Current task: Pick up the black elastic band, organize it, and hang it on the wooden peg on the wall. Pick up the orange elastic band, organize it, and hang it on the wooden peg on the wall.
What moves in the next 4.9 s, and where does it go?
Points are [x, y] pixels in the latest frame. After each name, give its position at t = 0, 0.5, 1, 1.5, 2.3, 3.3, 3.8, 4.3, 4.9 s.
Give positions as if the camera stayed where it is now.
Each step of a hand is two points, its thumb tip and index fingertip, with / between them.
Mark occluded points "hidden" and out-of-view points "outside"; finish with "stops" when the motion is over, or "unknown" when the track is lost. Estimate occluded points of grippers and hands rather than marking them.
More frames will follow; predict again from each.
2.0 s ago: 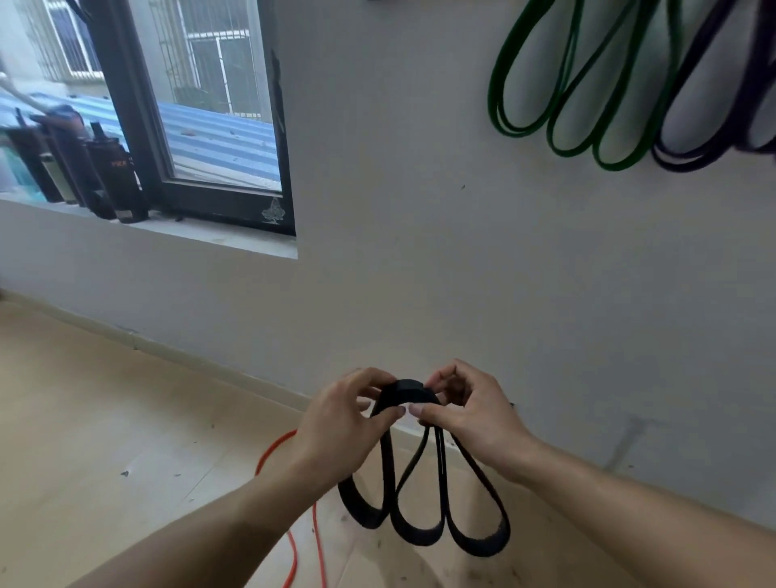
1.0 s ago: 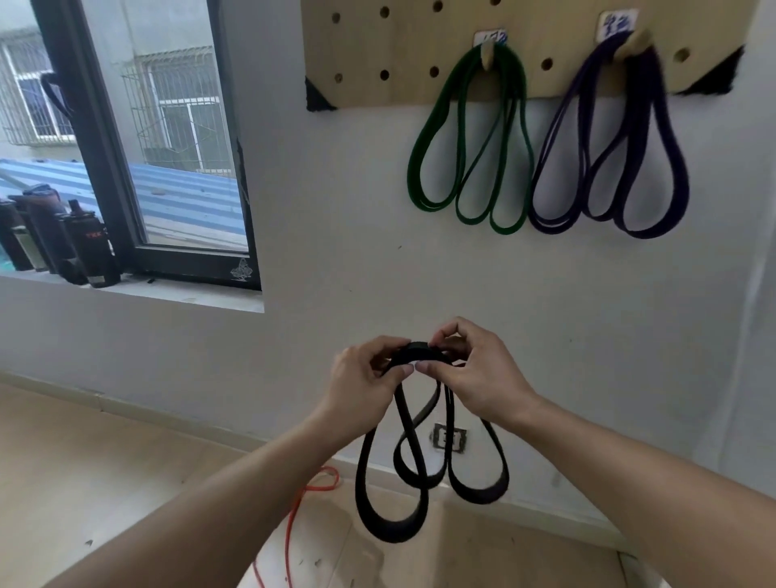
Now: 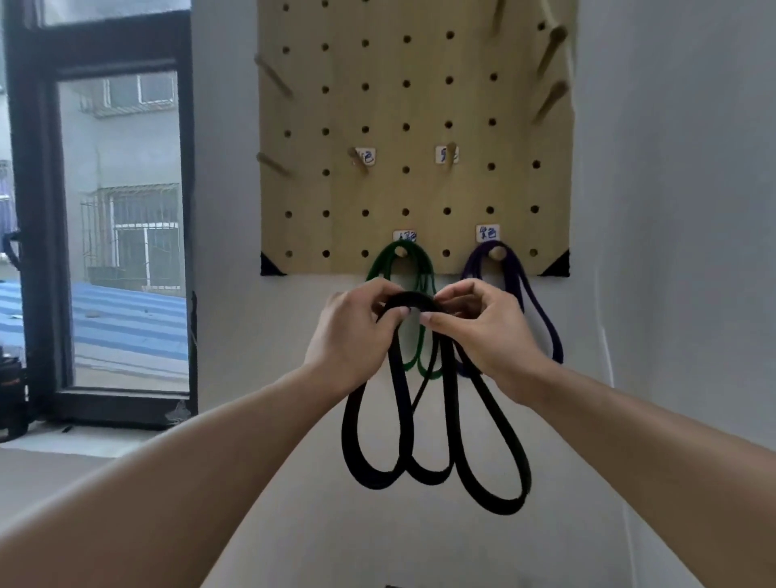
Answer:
black elastic band: [427, 390] [459, 253] [455, 204] [456, 220] [451, 217] [437, 214] hidden hidden hidden
left hand: [403, 304]/[410, 293] [420, 195]/[421, 190] [433, 149]/[433, 152] [440, 187]/[436, 170] [427, 193]/[432, 166] [377, 233]/[357, 204] [218, 578]/[196, 534] outside outside
right hand: [422, 315]/[433, 300] [449, 177]/[458, 166] [457, 139]/[469, 131] [449, 179]/[454, 182] [456, 162]/[469, 161] [442, 192]/[442, 180] [247, 489]/[249, 462] outside outside

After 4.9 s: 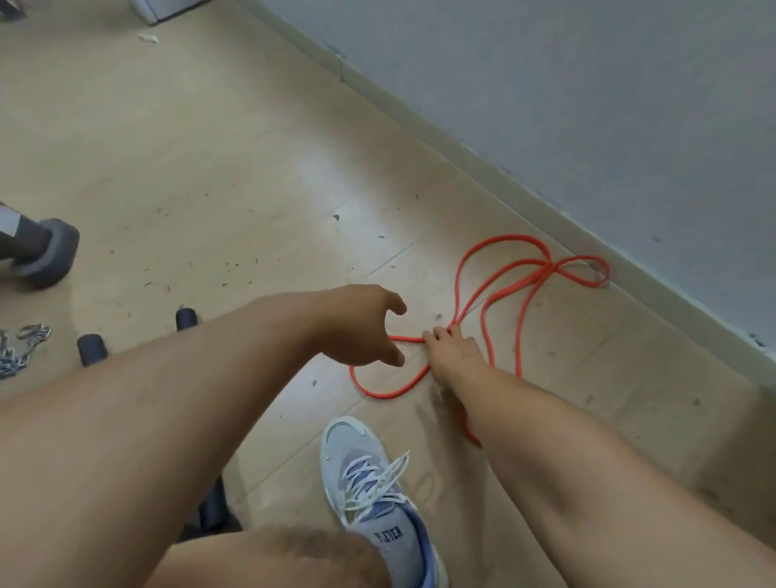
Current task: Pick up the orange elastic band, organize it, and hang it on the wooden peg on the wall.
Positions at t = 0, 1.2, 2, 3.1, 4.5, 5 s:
orange elastic band: [475, 313] [769, 452] outside [723, 471] outside outside
left hand: [408, 351]/[406, 299] outside outside outside outside outside
right hand: [445, 356]/[431, 331] outside outside outside outside outside

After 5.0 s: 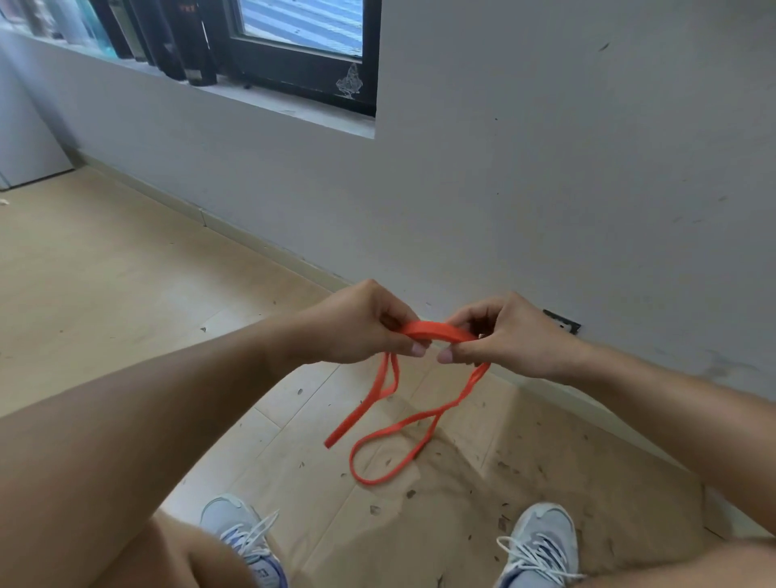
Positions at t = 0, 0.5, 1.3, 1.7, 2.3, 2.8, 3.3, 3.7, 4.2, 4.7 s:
orange elastic band: [412, 388] [414, 388] [429, 356] [410, 387] [404, 394] [411, 387] [428, 372] [426, 365] [433, 369] [428, 390]
left hand: [427, 349]/[427, 344] [400, 342]/[392, 329] [432, 285]/[419, 294] [439, 298]/[429, 292] [441, 296]/[430, 293] [437, 285]/[426, 284] [412, 276]/[403, 277] [398, 255]/[391, 262] [355, 324]/[354, 287] [427, 327]/[434, 315]
right hand: [442, 356]/[437, 341] [449, 333]/[451, 323] [444, 299]/[438, 283] [418, 338]/[412, 318] [389, 350]/[391, 336] [388, 350]/[400, 345] [406, 348]/[407, 342] [416, 340]/[413, 328] [417, 347]/[415, 327] [415, 350]/[434, 315]

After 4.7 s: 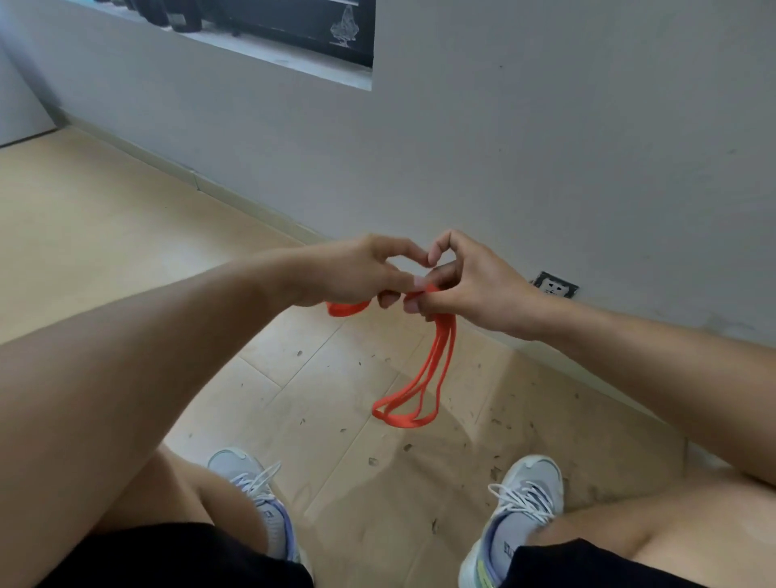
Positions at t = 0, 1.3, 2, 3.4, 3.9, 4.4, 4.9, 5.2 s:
orange elastic band: [424, 342] [408, 348] [399, 327] [398, 330] [386, 334] [395, 330] stops
left hand: [424, 280]/[431, 269] [437, 297]/[398, 318] [433, 275]/[408, 279] [431, 263]/[407, 279] [422, 264]/[397, 280] [425, 260]/[402, 277] stops
right hand: [412, 304]/[431, 268] [417, 308]/[426, 285] [417, 319]/[417, 298] [426, 321]/[418, 316] [416, 318]/[418, 312] [414, 309]/[412, 308] [412, 315]/[411, 319] [412, 313]/[412, 317]

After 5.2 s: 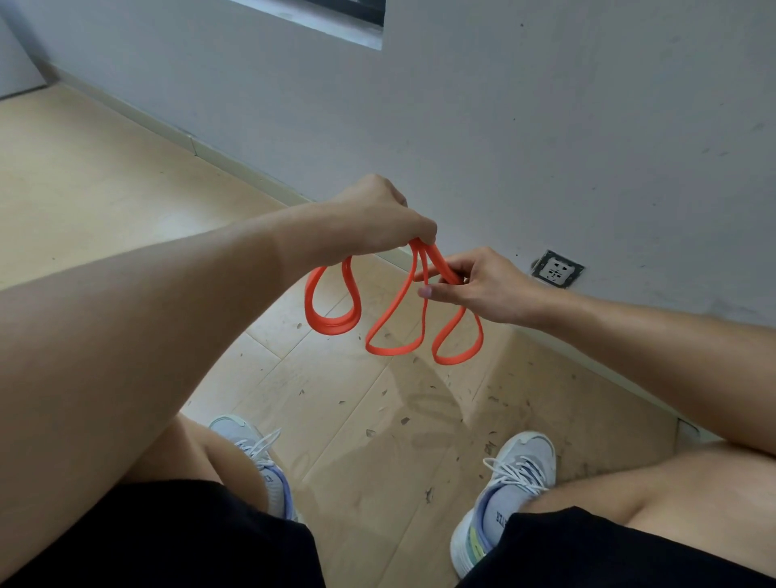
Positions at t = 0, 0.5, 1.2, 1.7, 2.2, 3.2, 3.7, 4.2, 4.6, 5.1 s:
orange elastic band: [400, 301] [400, 304] [399, 304] [399, 302] [395, 299] [413, 268] [424, 297] [426, 290] [410, 288] [418, 284]
left hand: [439, 228]/[414, 245] [438, 230]/[412, 246] [437, 230]/[411, 245] [437, 230]/[413, 245] [442, 226]/[415, 242] [408, 229]/[376, 242] [436, 251]/[425, 245] [423, 243]/[419, 238] [425, 240]/[418, 240] [443, 224]/[434, 221]
right hand: [418, 283]/[417, 288] [417, 286]/[417, 291] [420, 285]/[419, 291] [418, 286]/[417, 292] [416, 287]/[414, 284] [438, 265]/[435, 260] [437, 261]/[435, 236] [434, 248]/[431, 238] [438, 261]/[433, 251] [446, 231]/[465, 215]

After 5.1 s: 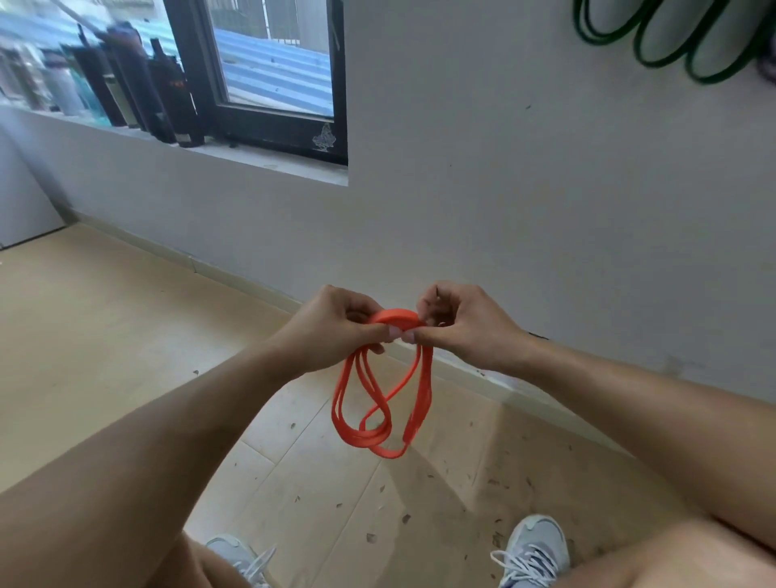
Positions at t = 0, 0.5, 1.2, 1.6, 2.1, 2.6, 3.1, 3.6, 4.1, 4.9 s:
orange elastic band: [386, 382] [535, 282] outside outside outside outside outside outside outside outside
left hand: [399, 331]/[394, 327] [534, 187]/[517, 174] outside outside outside outside outside outside outside outside
right hand: [404, 335]/[417, 320] [553, 189]/[571, 169] outside outside outside outside outside outside outside outside

